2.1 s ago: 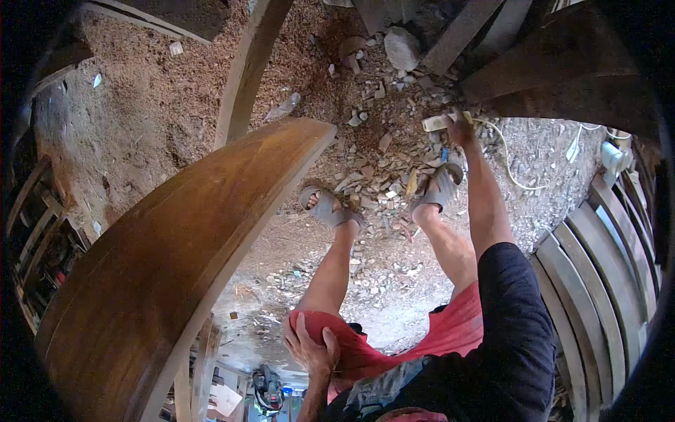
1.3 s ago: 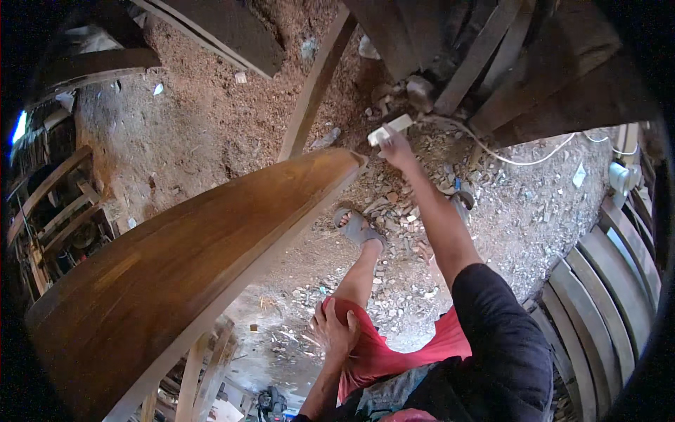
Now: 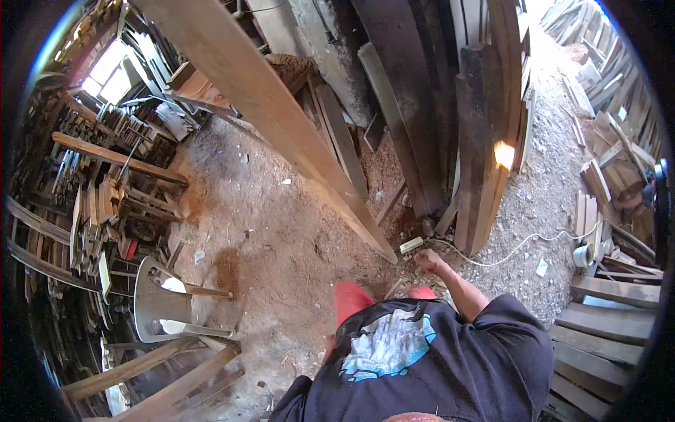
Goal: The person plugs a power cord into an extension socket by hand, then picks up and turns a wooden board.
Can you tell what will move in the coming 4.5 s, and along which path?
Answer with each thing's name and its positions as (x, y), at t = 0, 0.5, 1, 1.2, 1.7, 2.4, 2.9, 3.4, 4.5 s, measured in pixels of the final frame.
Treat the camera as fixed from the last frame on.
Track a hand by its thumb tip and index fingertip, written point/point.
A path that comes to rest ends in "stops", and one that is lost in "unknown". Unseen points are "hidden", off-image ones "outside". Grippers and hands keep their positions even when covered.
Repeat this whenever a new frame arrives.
black power cord with plug: hidden hidden outside outside outside outside outside (284, 35) (293, 67)
left hand: (339, 335)/(340, 337) (285, 299)/(287, 299) (270, 183)/(274, 183) (279, 144)/(285, 144) (279, 11)/(279, 10) outside outside (295, 50)/(301, 42) (287, 82)/(289, 71)
right hand: (418, 262)/(421, 265) (361, 268)/(366, 268) (374, 255)/(380, 259) (364, 246)/(368, 251) (379, 258)/(380, 263) (349, 237)/(347, 240) (346, 239)/(343, 241) (322, 210)/(327, 210) (296, 136)/(305, 126)

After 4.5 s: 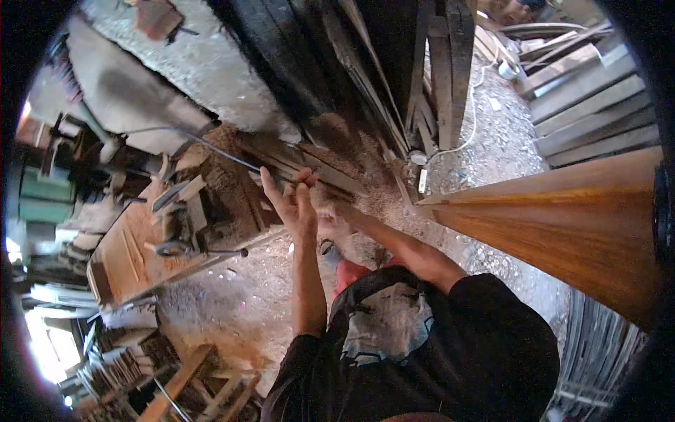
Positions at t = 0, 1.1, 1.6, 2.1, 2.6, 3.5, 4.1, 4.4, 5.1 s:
cream extension socket strip: (423, 180) (423, 180) (423, 180) (415, 178) (419, 171) (413, 188) (412, 190) (401, 203) (374, 226)
black power cord with plug: (253, 168) (337, 222) (337, 200) (341, 197) (344, 193) (337, 190) (342, 191) (348, 190) (353, 185)
left hand: (292, 190)/(262, 177) (350, 218)/(350, 217) (335, 193)/(334, 189) (341, 190)/(341, 187) (350, 185)/(351, 182) (345, 184)/(343, 181) (340, 189)/(342, 183) (344, 188)/(347, 182) (351, 183)/(354, 179)
right hand: (320, 224)/(311, 208) (435, 181)/(439, 182) (406, 180)/(406, 183) (409, 183)/(410, 185) (419, 180)/(424, 179) (380, 197)/(382, 193) (406, 202)/(411, 202) (398, 204)/(402, 208) (371, 227)/(371, 224)

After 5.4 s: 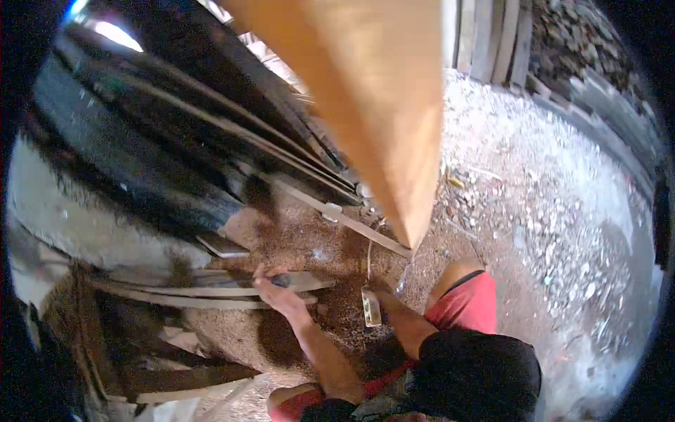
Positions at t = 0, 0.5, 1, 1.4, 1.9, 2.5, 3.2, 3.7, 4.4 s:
cream extension socket strip: (371, 307) (338, 310) (293, 274) (294, 273) (297, 270) (293, 277) (330, 266) (307, 272) (342, 249)
black power cord with plug: (276, 282) (288, 271) (272, 292) (269, 288) (278, 278) (271, 278) (277, 247) (290, 273) (309, 239)
left hand: (257, 277)/(265, 264) (272, 272)/(273, 262) (270, 286)/(264, 282) (265, 282)/(261, 280) (274, 275)/(273, 269) (303, 272)/(283, 271) (325, 273)/(333, 266) (319, 266)/(325, 256) (342, 260)/(344, 248)
right hand: (361, 296)/(358, 294) (345, 299)/(340, 294) (316, 256)/(313, 255) (318, 253)/(316, 252) (321, 252)/(317, 253) (274, 281)/(270, 267) (284, 259)/(284, 245) (286, 278)/(289, 270) (300, 246)/(300, 240)

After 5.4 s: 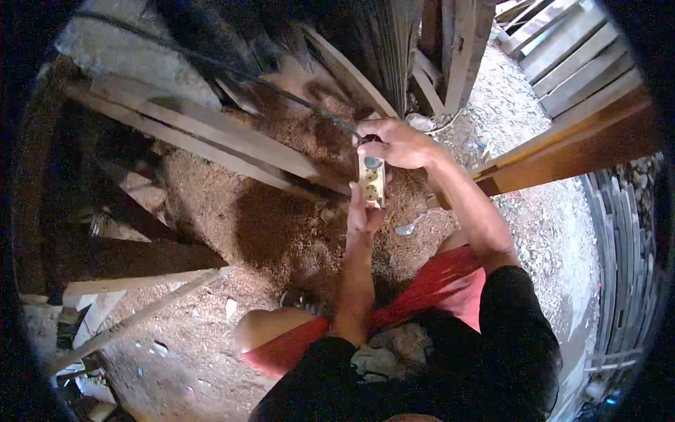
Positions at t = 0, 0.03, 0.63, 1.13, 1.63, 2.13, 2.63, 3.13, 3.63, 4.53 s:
cream extension socket strip: (371, 177) (371, 178) (356, 178) (355, 185) (364, 180) (358, 180) (355, 180) (358, 179) (359, 177) (372, 190)
black power cord with plug: (369, 150) (366, 151) (357, 158) (343, 171) (355, 166) (354, 168) (354, 165) (359, 166) (358, 139) (373, 146)
left hand: (357, 187)/(376, 177) (356, 183)/(378, 173) (338, 173)/(362, 166) (336, 174)/(362, 169) (344, 177)/(367, 170) (339, 176)/(360, 167) (336, 170)/(354, 163) (340, 171)/(360, 162) (341, 182)/(362, 170) (352, 184)/(377, 180)
right hand: (361, 152)/(360, 144) (360, 153)/(358, 144) (357, 157)/(348, 154) (348, 171)/(338, 167) (357, 165)/(356, 152) (354, 170)/(354, 160) (354, 170)/(356, 156) (357, 167)/(357, 152) (362, 151)/(356, 139) (379, 152)/(375, 141)

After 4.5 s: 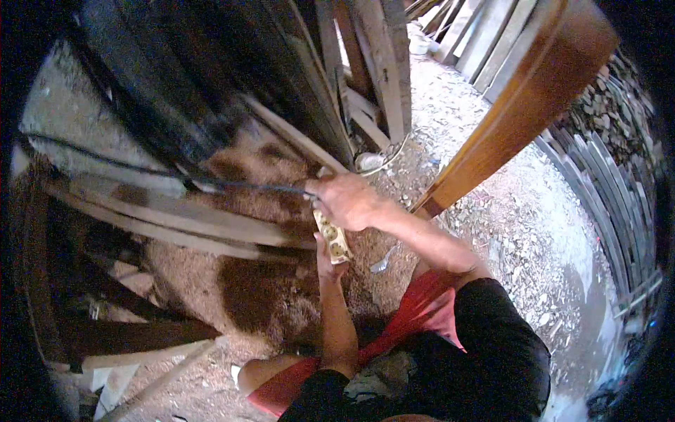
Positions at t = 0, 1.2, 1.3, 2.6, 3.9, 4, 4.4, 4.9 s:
cream extension socket strip: (332, 234) (333, 210) (320, 219) (309, 245) hidden hidden hidden (295, 251)
black power cord with plug: (314, 197) (326, 185) (314, 187) hidden hidden hidden hidden hidden
left hand: (312, 234)/(335, 223) (308, 214)/(336, 203) (300, 222)/(326, 210) (298, 240)/(313, 238) unknown
right hand: (320, 201)/(315, 192) (317, 182)/(323, 168) (312, 194)/(315, 182) (454, 172)/(451, 174) (408, 208)/(408, 207) (402, 201)/(402, 200) (400, 182)/(401, 182) (428, 235)/(427, 237)

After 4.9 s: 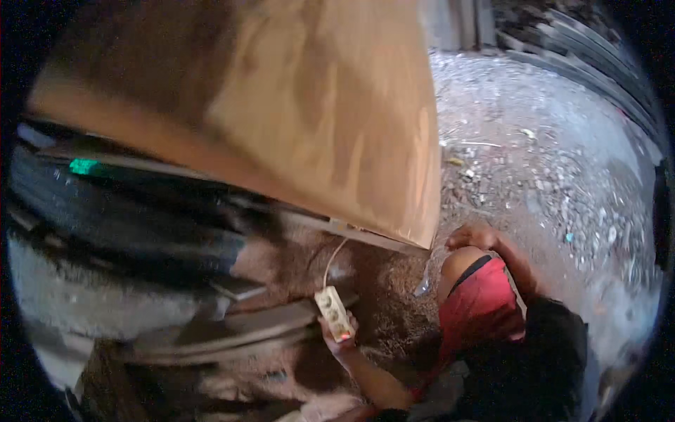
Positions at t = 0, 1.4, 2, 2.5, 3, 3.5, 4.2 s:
cream extension socket strip: (334, 313) (341, 310) (333, 303) (330, 308) (331, 306) (325, 313) (262, 290)
black power cord with plug: hidden (282, 353) (316, 296) (312, 302) (315, 296) (311, 296) (255, 289)
left hand: (320, 319)/(338, 303) (330, 309)/(340, 296) (318, 296)/(335, 284) (316, 298)/(332, 286) (315, 298)/(329, 287) (307, 303)/(327, 291) (297, 320)/(309, 299)
right hand: (450, 244)/(453, 244) (292, 359)/(289, 350) (318, 293)/(314, 277) (316, 299)/(313, 283) (317, 299)/(312, 282) (318, 301)/(316, 286) (330, 289)/(329, 274)

